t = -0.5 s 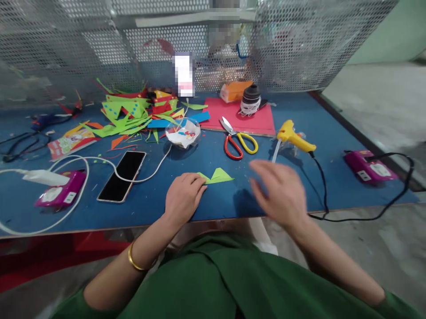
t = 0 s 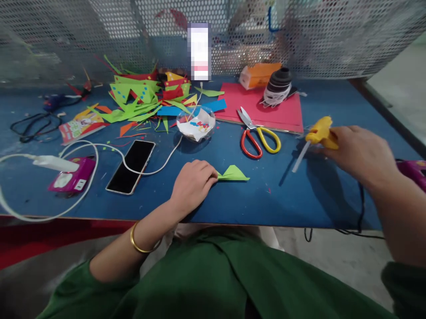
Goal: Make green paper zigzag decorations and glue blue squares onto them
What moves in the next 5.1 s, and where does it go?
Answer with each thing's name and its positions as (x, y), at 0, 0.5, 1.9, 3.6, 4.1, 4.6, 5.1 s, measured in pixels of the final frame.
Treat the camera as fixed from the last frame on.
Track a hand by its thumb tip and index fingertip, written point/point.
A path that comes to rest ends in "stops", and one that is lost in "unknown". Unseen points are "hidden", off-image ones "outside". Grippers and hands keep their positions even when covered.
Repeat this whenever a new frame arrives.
folded green paper zigzag: (228, 175) (225, 172) (221, 170) (223, 171) stops
yellow hot glue gun: (323, 134) hidden (251, 177) (295, 169) (327, 132) (334, 138) (334, 138)

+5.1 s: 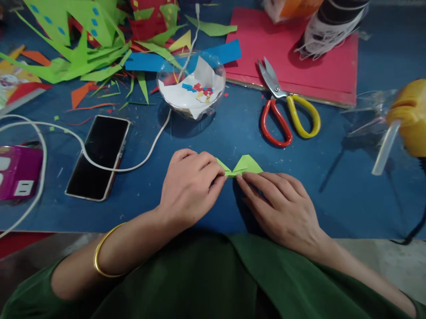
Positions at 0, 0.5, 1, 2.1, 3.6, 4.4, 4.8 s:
folded green paper zigzag: (236, 168) (233, 168) (233, 170) (231, 170) (234, 174) (229, 183) (230, 190)
left hand: (224, 172)/(224, 178) (229, 189)/(232, 182) (236, 208)/(235, 180) (233, 209)/(232, 181) (214, 202)/(210, 176) (228, 195)/(228, 193) (232, 200)/(231, 206)
right hand: (249, 196)/(237, 180) (245, 196)/(236, 179) (246, 207)/(240, 177) (243, 206)/(244, 180) (258, 176)/(262, 169) (254, 207)/(263, 198) (249, 216)/(255, 197)

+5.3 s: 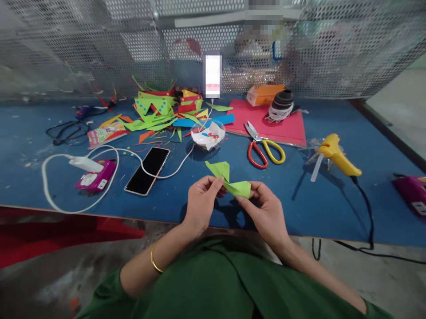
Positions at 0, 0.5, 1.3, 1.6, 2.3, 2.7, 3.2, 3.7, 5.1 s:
folded green paper zigzag: (228, 181) (234, 160) (233, 172) (234, 172) (232, 174) (233, 171) (234, 166) stops
left hand: (225, 177)/(224, 189) (230, 148)/(225, 157) (230, 147)/(228, 156) (229, 148)/(228, 154) (226, 148)/(227, 155) (229, 151)/(228, 156) (231, 150)/(228, 156) (232, 149)/(228, 157) (231, 153)/(228, 159)
right hand: (237, 195)/(241, 188) (236, 177)/(239, 169) (234, 166)/(236, 165) (236, 166)/(236, 165) (234, 172)/(234, 169) (236, 168)/(236, 165) stops

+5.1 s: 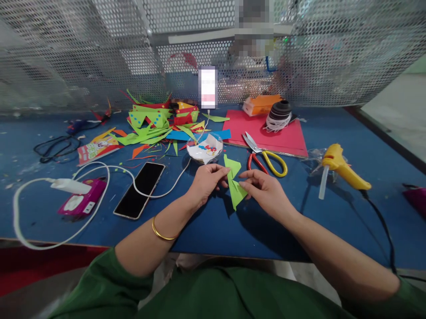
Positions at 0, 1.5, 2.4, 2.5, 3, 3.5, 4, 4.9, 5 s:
folded green paper zigzag: (234, 181) (243, 196) (244, 195) (244, 194) (243, 194) stops
left hand: (231, 169)/(228, 175) (240, 217)/(238, 215) (241, 211)/(239, 215) (240, 211)/(238, 215) (241, 210)/(238, 213) (239, 208)/(236, 212) (241, 214)/(245, 214) (241, 219)/(239, 216) (241, 217)/(240, 219)
right hand: (239, 183)/(239, 179) (247, 214)/(244, 214) (249, 212)/(251, 216) (248, 212)/(251, 216) (248, 212)/(251, 216) (249, 211)/(253, 215) (250, 212)/(253, 216) (251, 215)/(252, 217) (251, 216)/(252, 217)

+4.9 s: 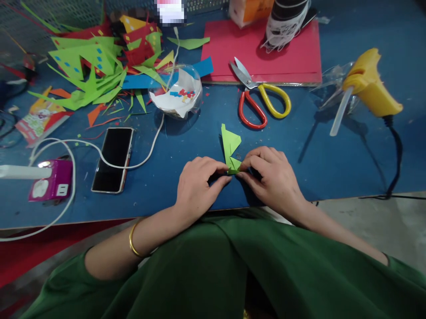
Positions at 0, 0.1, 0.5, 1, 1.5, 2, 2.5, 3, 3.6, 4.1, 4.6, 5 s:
folded green paper zigzag: (231, 150) (228, 151) (228, 152) (228, 152) (228, 153) (228, 154) (229, 155) (228, 156) (227, 156) (228, 158) (229, 163) (219, 156)
left hand: (229, 175)/(227, 173) (230, 174)/(228, 176) (228, 174)/(230, 178) (229, 173)/(227, 176) (229, 173)/(225, 177) (232, 187)/(236, 178) (235, 198)/(237, 177) (233, 198)/(233, 177) (234, 196)/(232, 178) (232, 183)/(227, 175) (227, 184)/(222, 175) (226, 173)/(216, 158)
right hand: (240, 170)/(242, 171) (240, 171)/(241, 172) (238, 172)/(240, 174) (238, 171)/(240, 174) (239, 171)/(242, 173) (239, 170)/(242, 172) (260, 187)/(245, 171) (252, 197)/(237, 182) (246, 201)/(230, 184) (226, 138)/(227, 128) (214, 143)/(217, 137) (223, 131)/(226, 128)

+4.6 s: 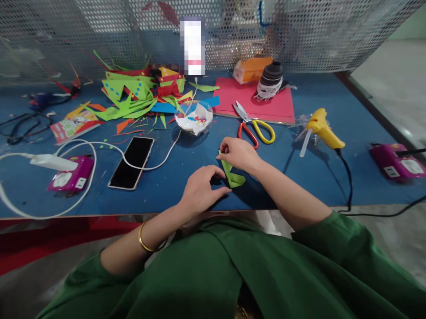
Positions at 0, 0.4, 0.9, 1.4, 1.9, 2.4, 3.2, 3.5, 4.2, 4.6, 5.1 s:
folded green paper zigzag: (230, 172) (223, 165) (220, 169) (227, 170) (224, 169) (225, 163) (221, 168) stops
left hand: (227, 188)/(224, 180) (228, 177)/(222, 165) (213, 175)/(213, 169) (217, 166)/(208, 160) (206, 157)/(209, 159) (229, 176)/(226, 180) (221, 181)/(221, 185) (222, 181)/(221, 184) (221, 180)/(219, 185) (222, 185)/(225, 181) (225, 202)/(225, 183)
right hand: (219, 157)/(222, 152) (227, 147)/(229, 146) (233, 154)/(229, 155) (249, 167)/(246, 164) (246, 177)/(243, 172) (239, 178)/(240, 174) (233, 182)/(231, 183) (231, 180)/(230, 183) (231, 178)/(233, 181) (231, 178)/(233, 179) (233, 201)/(227, 184)

